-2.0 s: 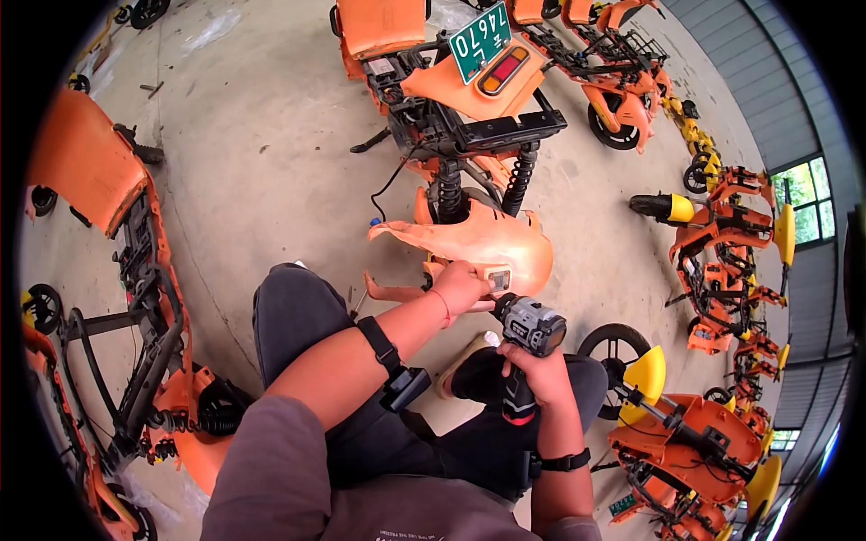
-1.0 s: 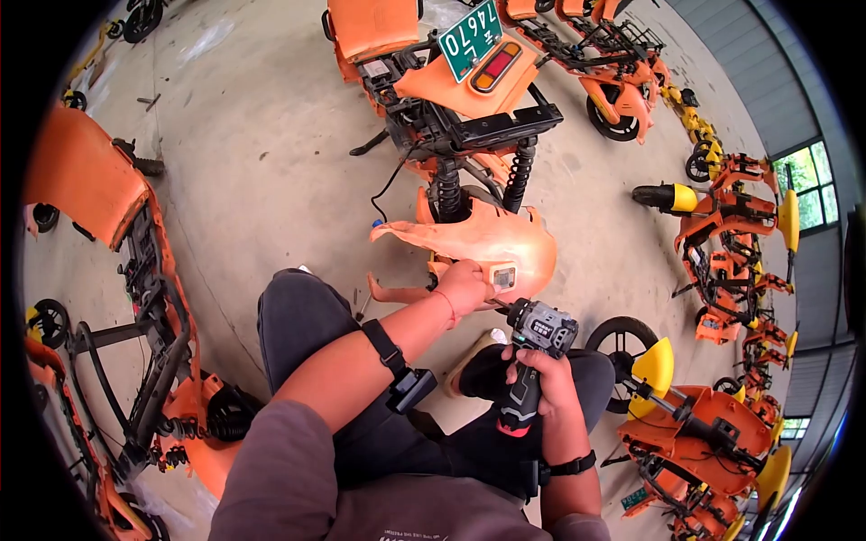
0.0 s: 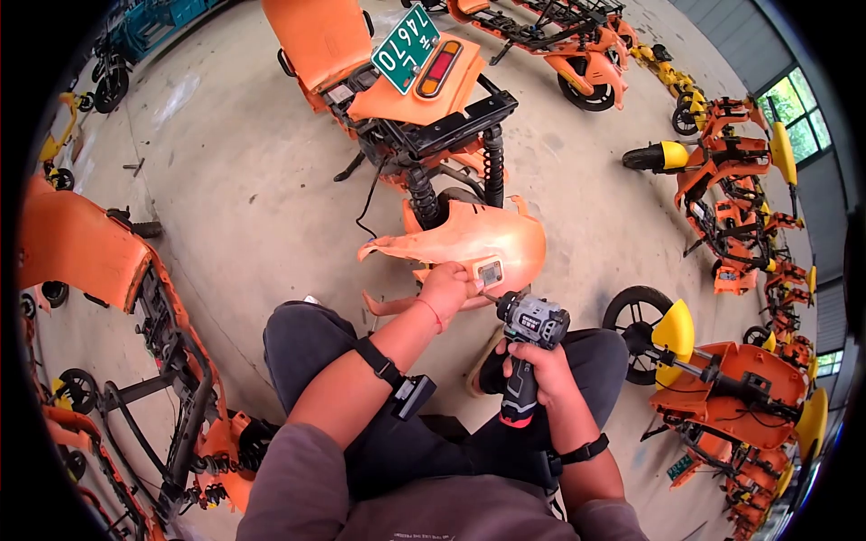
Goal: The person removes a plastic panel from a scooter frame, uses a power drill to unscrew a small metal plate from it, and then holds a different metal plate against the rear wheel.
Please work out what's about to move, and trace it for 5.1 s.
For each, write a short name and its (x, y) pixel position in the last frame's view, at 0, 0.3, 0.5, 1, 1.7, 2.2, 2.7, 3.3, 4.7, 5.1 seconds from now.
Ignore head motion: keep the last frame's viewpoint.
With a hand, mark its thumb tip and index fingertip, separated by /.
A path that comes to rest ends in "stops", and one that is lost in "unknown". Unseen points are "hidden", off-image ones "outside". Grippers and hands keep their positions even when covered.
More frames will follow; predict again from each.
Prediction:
grey and black cordless drill: (529, 337) (542, 331) (537, 328) (532, 327) (525, 314) (525, 321) (523, 323) (525, 324) (533, 328) (501, 335)
right hand: (516, 344)/(510, 334) (526, 339)/(522, 327) (520, 336)/(517, 323) (513, 334)/(512, 326) (516, 328)/(518, 316) (507, 332)/(506, 322) (504, 334)/(503, 327) (507, 333)/(505, 327) (514, 340)/(510, 324) (484, 345)/(483, 333)

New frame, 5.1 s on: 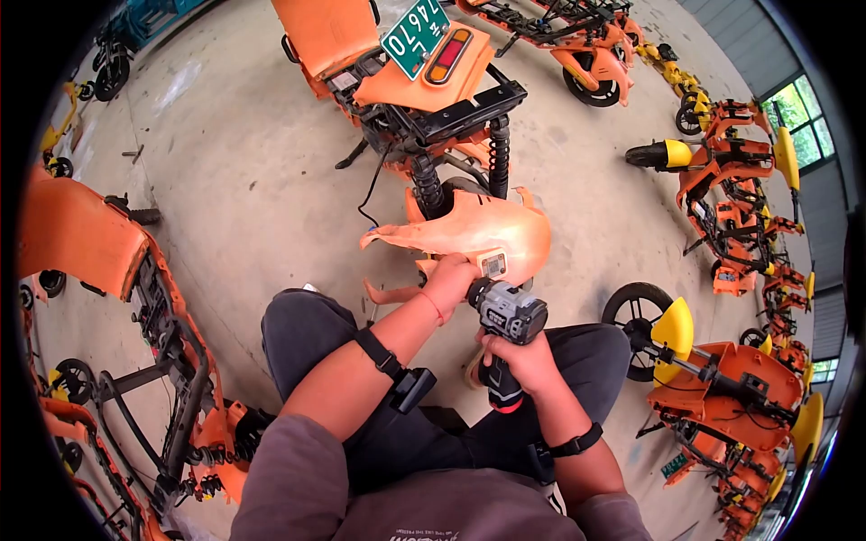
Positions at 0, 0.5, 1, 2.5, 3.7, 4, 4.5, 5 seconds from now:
grey and black cordless drill: (506, 326) (542, 325) (538, 316) (539, 309) (544, 325) (520, 331) (510, 331) (561, 322)
left hand: (484, 260)/(490, 264) (475, 263)/(488, 262) (481, 258)/(490, 259) (476, 262)/(483, 264) (479, 254)/(487, 257) (471, 252)/(485, 258) (473, 267)/(484, 264) (460, 281)/(471, 273)
right hand: (489, 336)/(487, 324) (521, 329)/(519, 317) (519, 322)/(517, 310) (520, 320)/(519, 312) (525, 334)/(522, 318) (500, 342)/(498, 328) (492, 342)/(491, 327) (546, 326)/(545, 310)

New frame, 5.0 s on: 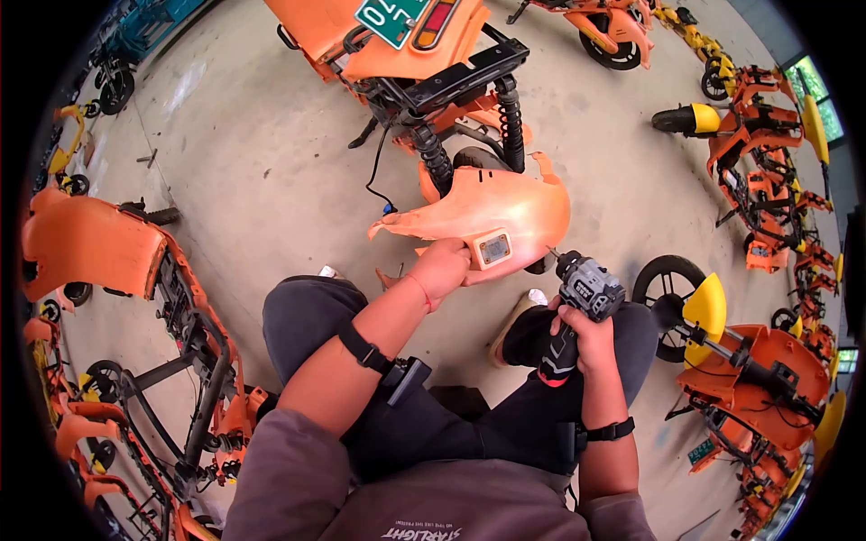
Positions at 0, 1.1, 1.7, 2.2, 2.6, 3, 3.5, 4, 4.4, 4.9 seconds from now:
orange plastic fender panel: (491, 214) (501, 216) (499, 216) (488, 238) (489, 255) (485, 252) (490, 252) (497, 236) (503, 222) (495, 233)
grey and black cordless drill: (579, 303) (561, 274) (559, 264) (557, 274) (562, 284) (556, 278) (560, 283) (556, 272) (553, 263) (551, 271)
small metal QR code plate: (494, 249) (503, 242) (474, 253) (482, 299) (492, 302) (503, 306) (483, 287) (462, 268) (445, 252) (448, 250)
left hand: (469, 259)/(482, 250) (472, 259)/(486, 244) (425, 382)/(418, 383) (423, 373)/(417, 381) (433, 379)/(426, 383) (464, 339)/(460, 339) (495, 303)/(492, 301) (500, 362)/(504, 363) (474, 349)/(474, 346) (494, 335)/(493, 328)
right hand: (563, 307)/(562, 289) (566, 262)/(549, 240) (570, 252)/(556, 236) (574, 255)/(559, 245) stops

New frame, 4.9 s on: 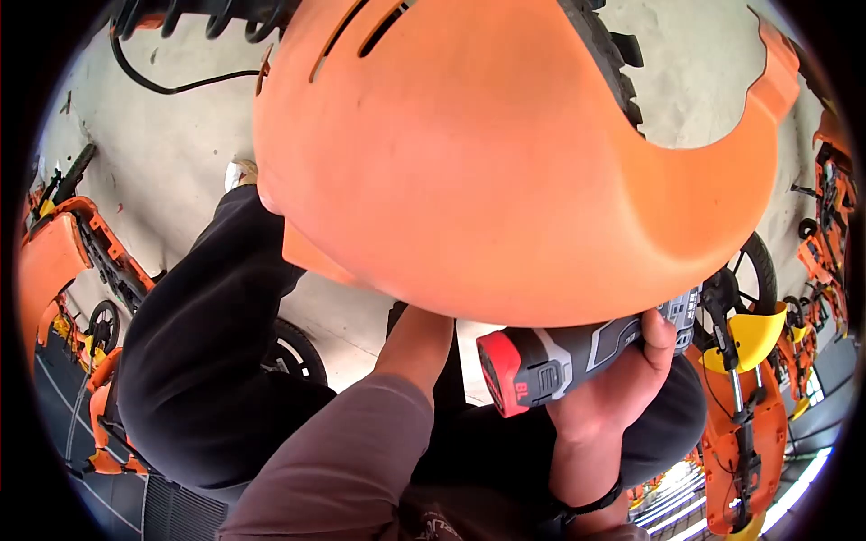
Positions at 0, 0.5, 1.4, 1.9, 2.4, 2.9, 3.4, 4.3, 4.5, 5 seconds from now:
orange plastic fender panel: (494, 169) (513, 164) (491, 165) (621, 179) (507, 180) (469, 190) (471, 156) (488, 173) (493, 173) (480, 154)
grey and black cordless drill: (593, 349) (614, 333) (680, 356) (709, 330) (685, 331) (654, 279) (656, 287) (667, 319) (668, 318) (670, 327)
small metal QR code plate: (334, 273) (334, 286) (319, 325) (323, 324) (327, 322) (348, 271) (344, 248) (341, 274) (342, 284) hidden
left hand: (483, 249)/(485, 233) (457, 252)/(458, 230) (458, 386)/(456, 396) (432, 445)/(441, 437) (451, 413)/(445, 401) (318, 321)/(282, 259) (349, 276)/(338, 215) (365, 289)/(295, 232) (367, 299)/(288, 239) (350, 257)/(287, 181)
right hand: (657, 312)/(620, 251) (656, 317)/(633, 266) (722, 319)/(708, 289) (733, 298)/(720, 275) (734, 298)/(712, 251) (695, 259)/(670, 214) (701, 271)/(674, 219) (701, 302)/(683, 243) (700, 298)/(683, 242) (703, 306)/(687, 258)

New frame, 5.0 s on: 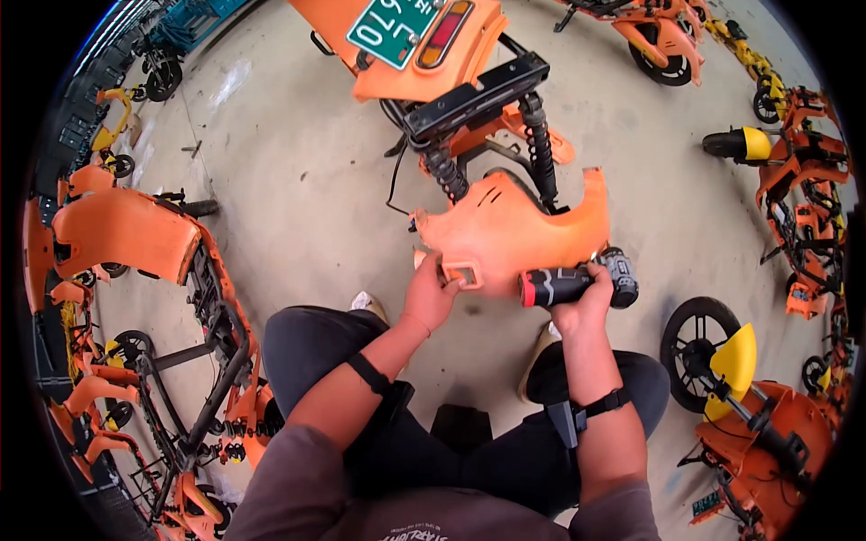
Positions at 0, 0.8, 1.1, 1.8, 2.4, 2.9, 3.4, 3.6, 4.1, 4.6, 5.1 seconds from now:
orange plastic fender panel: (509, 234) (511, 238) (506, 244) (565, 261) (764, 162) (643, 141) stops
grey and black cordless drill: (586, 283) (588, 280) (616, 280) (683, 292) (711, 316) (669, 273) (440, 288) (417, 267) (401, 250) (415, 247) (416, 253)
left hand: (462, 280)/(441, 251) (446, 257)/(451, 265) (454, 256)/(460, 267) (543, 266)/(534, 275) (748, 104)/(744, 117) (502, 235)/(502, 240) (457, 290)/(457, 260) (435, 259)/(434, 249) (408, 241)/(415, 245) (424, 241)/(425, 246) (423, 246)/(428, 246)
right hand: (587, 262)/(578, 255) (595, 256)/(580, 250) (627, 253)/(614, 251) (705, 286)/(695, 279) (731, 323)/(724, 311) (676, 256)/(666, 253) (467, 316)/(470, 256) (468, 303)/(451, 263) (515, 293)/(522, 294) (514, 279)/(521, 282) (474, 310)/(476, 312)

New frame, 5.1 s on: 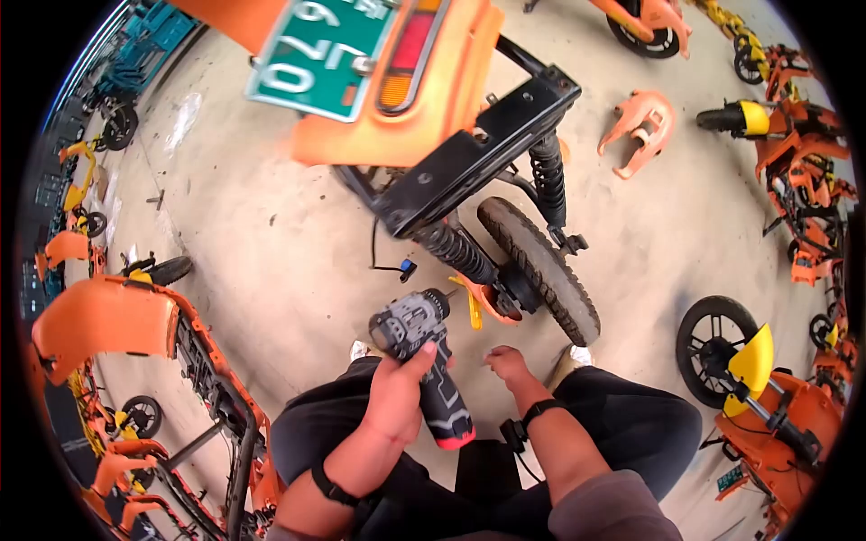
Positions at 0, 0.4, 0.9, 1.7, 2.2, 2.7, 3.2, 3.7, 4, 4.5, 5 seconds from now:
grey and black cordless drill: (422, 349) (411, 389) (434, 481) (455, 369) (461, 381) (456, 381) (452, 381) (461, 373) (450, 367) (443, 350) (444, 348)
small metal QR code plate: hidden (540, 416) (537, 513) (525, 394) (519, 409) (508, 396) (515, 399) (524, 389) (515, 384) (497, 378) (495, 375)
left hand: (430, 343)/(435, 334) (421, 388)/(435, 371) (470, 498)/(478, 454) (497, 394)/(479, 340) (496, 403)/(484, 354) unknown
right hand: (485, 351)/(487, 351) (526, 425)/(528, 403) (555, 516)/(543, 497) (527, 413)/(520, 387) (513, 429)/(512, 394) (503, 423)/(510, 419) (507, 406)/(512, 415) (519, 388)/(521, 396) (519, 388)/(523, 397) (519, 378)/(522, 385) (505, 393)/(502, 395)

